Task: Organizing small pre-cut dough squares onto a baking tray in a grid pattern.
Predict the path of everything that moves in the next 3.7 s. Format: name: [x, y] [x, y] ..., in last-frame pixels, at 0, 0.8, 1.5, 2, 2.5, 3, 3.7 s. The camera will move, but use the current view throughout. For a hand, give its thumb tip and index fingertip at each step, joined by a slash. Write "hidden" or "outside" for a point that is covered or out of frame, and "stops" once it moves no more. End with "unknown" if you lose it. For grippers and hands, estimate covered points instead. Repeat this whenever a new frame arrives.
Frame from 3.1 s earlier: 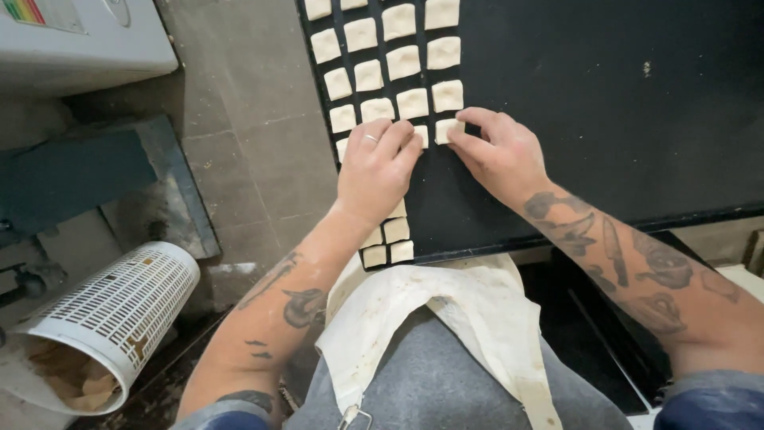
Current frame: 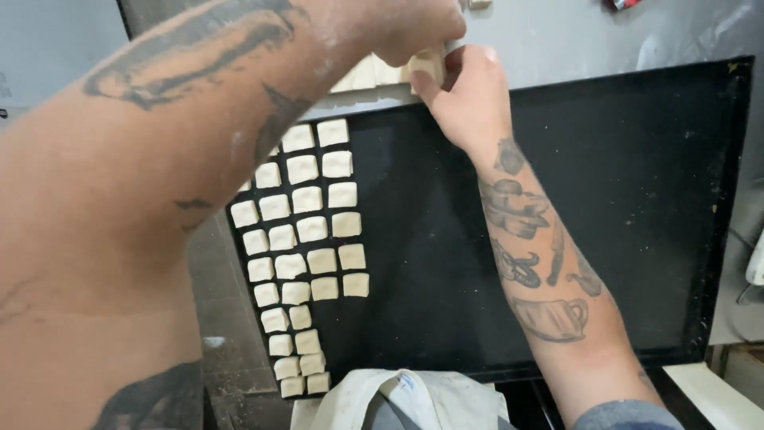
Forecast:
bunch of dough squares: [420, 57] [297, 288] [342, 296] [329, 338] [319, 338] [351, 341] [345, 347]
bunch of dough squares: [430, 72] [432, 288] [368, 297] [377, 328] [393, 341] [370, 341] [373, 342]
left hand: [403, 46]/[427, 35] [321, 311]/[323, 250] [342, 300]/[344, 294] [340, 347]/[340, 322] [326, 351]/[344, 334] [353, 348]/[352, 343] [328, 307]/[338, 299]
right hand: [415, 72]/[441, 75] [420, 302]/[424, 256] [379, 293]/[374, 292] [387, 321]/[376, 310] [405, 336]/[390, 323] [384, 344]/[378, 336] [413, 351]/[415, 337]

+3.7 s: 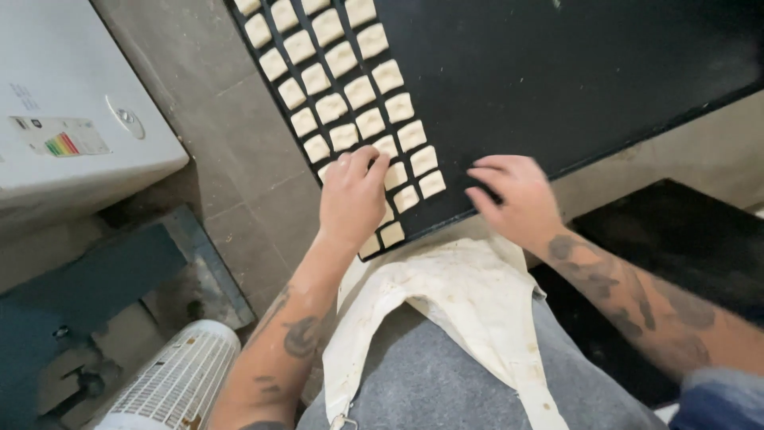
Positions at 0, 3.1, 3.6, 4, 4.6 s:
bunch of dough squares: hidden outside [373, 192] [415, 215] [363, 202]
bunch of dough squares: hidden outside [493, 166] [447, 207] [502, 170]
left hand: [378, 168]/[384, 157] outside [399, 210]/[384, 168] [414, 223]/[415, 220] [375, 216]/[377, 182]
right hand: [473, 190]/[471, 173] outside [483, 197]/[476, 154] [448, 211]/[445, 205] [498, 179]/[480, 151]

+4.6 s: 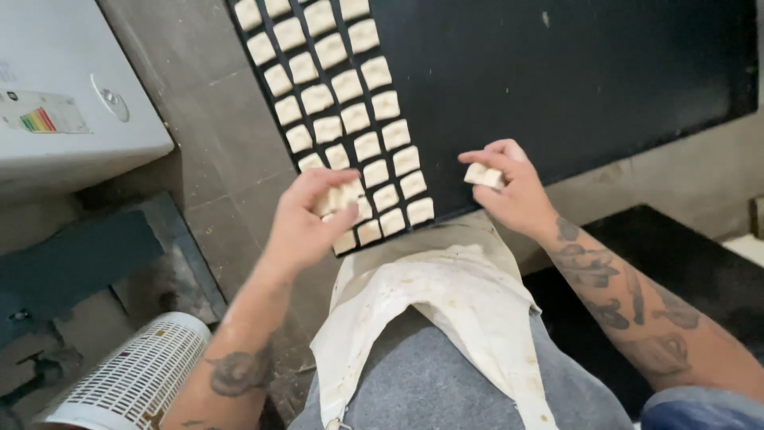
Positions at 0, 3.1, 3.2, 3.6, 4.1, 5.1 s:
bunch of dough squares: [340, 197] hidden hidden outside stops
bunch of dough squares: [483, 177] outside stops
bunch of dough squares: hidden hidden hidden outside outside [396, 20]
bunch of dough squares: hidden outside outside outside outside [431, 7]
right hand: [479, 186]/[463, 156] outside outside outside [433, 11]/outside [488, 53]/[489, 10]

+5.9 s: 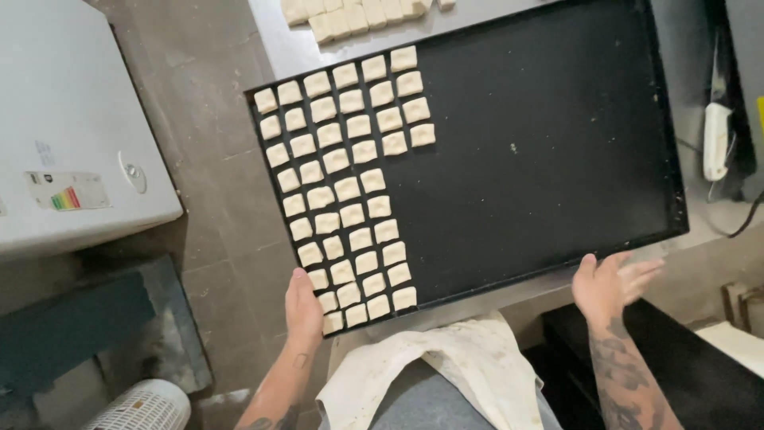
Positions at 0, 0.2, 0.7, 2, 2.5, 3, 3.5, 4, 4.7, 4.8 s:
bunch of dough squares: hidden hidden hidden hidden hidden [389, 3] [357, 129] [398, 160] [403, 188] [390, 208]
bunch of dough squares: hidden [425, 1] [431, 2] [421, 2] outside [405, 5] [457, 133] [417, 154] [428, 181] [452, 198]
left hand: [296, 272]/[315, 268] [284, 265]/[285, 253] [255, 299]/[261, 290] unknown
right hand: [592, 254]/[637, 253] [572, 176]/[582, 167] [432, 12]/outside [423, 6]/outside [412, 0]/outside [390, 28]/[413, 2] [442, 153]/[440, 121] [426, 166]/[420, 162] [436, 196]/[427, 183] [453, 203]/[439, 190]

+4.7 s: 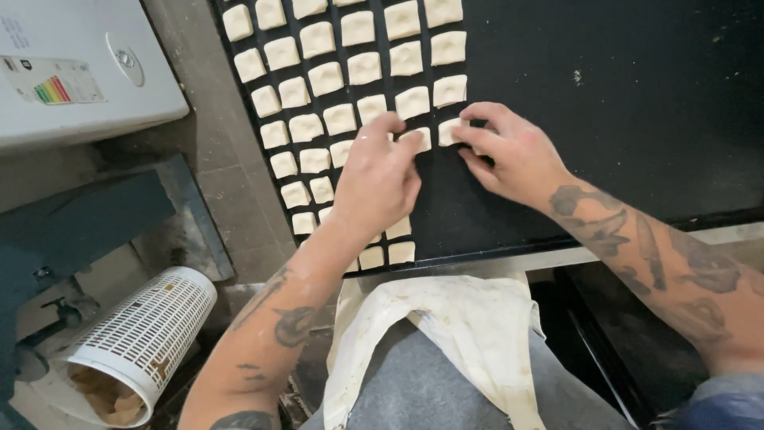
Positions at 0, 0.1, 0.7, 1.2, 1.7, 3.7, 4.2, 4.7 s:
bunch of dough squares: [417, 140] [397, 164] [423, 167] [422, 183] stops
bunch of dough squares: [452, 131] [481, 158] [453, 161] [456, 175] stops
left hand: [405, 160]/[415, 136] [387, 173]/[404, 146] [427, 186]/[425, 169] [396, 117]/[408, 118] [409, 146]/[412, 143] unknown
right hand: [461, 148]/[451, 130] [481, 159]/[466, 140] [458, 172]/[455, 163] [450, 98]/[454, 91] [452, 136]/[449, 132] outside outside outside

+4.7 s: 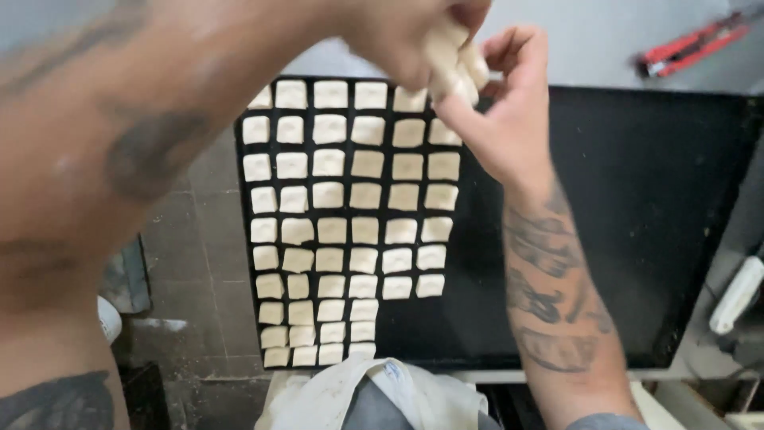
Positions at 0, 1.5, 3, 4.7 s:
black baking tray: [483, 227] [483, 227] [483, 227] [448, 262]
bunch of dough squares: [442, 45] [336, 304] [394, 303] [339, 224]
bunch of dough squares: [461, 76] [469, 324] [422, 307] [351, 256]
left hand: [411, 82]/[454, 41] [367, 331]/[357, 303] [382, 319]/[392, 318] [285, 108]/[297, 77]
right hand: [443, 91]/[487, 56] [449, 330]/[464, 294] [427, 323]/[426, 315] [426, 397]/[437, 389]

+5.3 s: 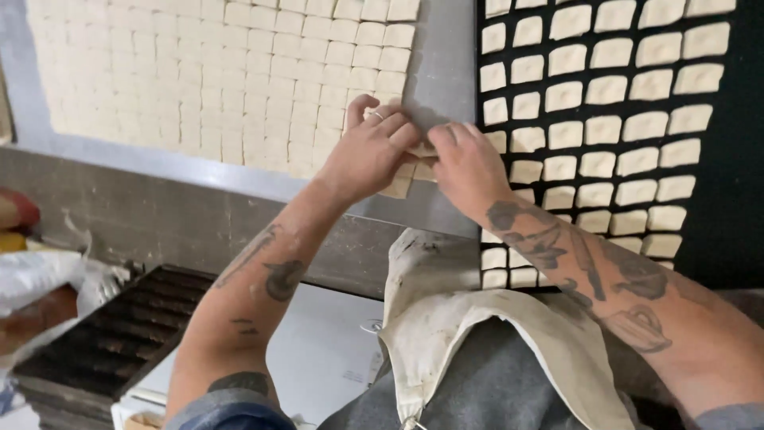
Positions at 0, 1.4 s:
bunch of dough squares: [408, 150] [486, 245]
left hand: [417, 161]/[411, 139] [480, 250]/[456, 233]
right hand: [436, 159]/[432, 133] outside

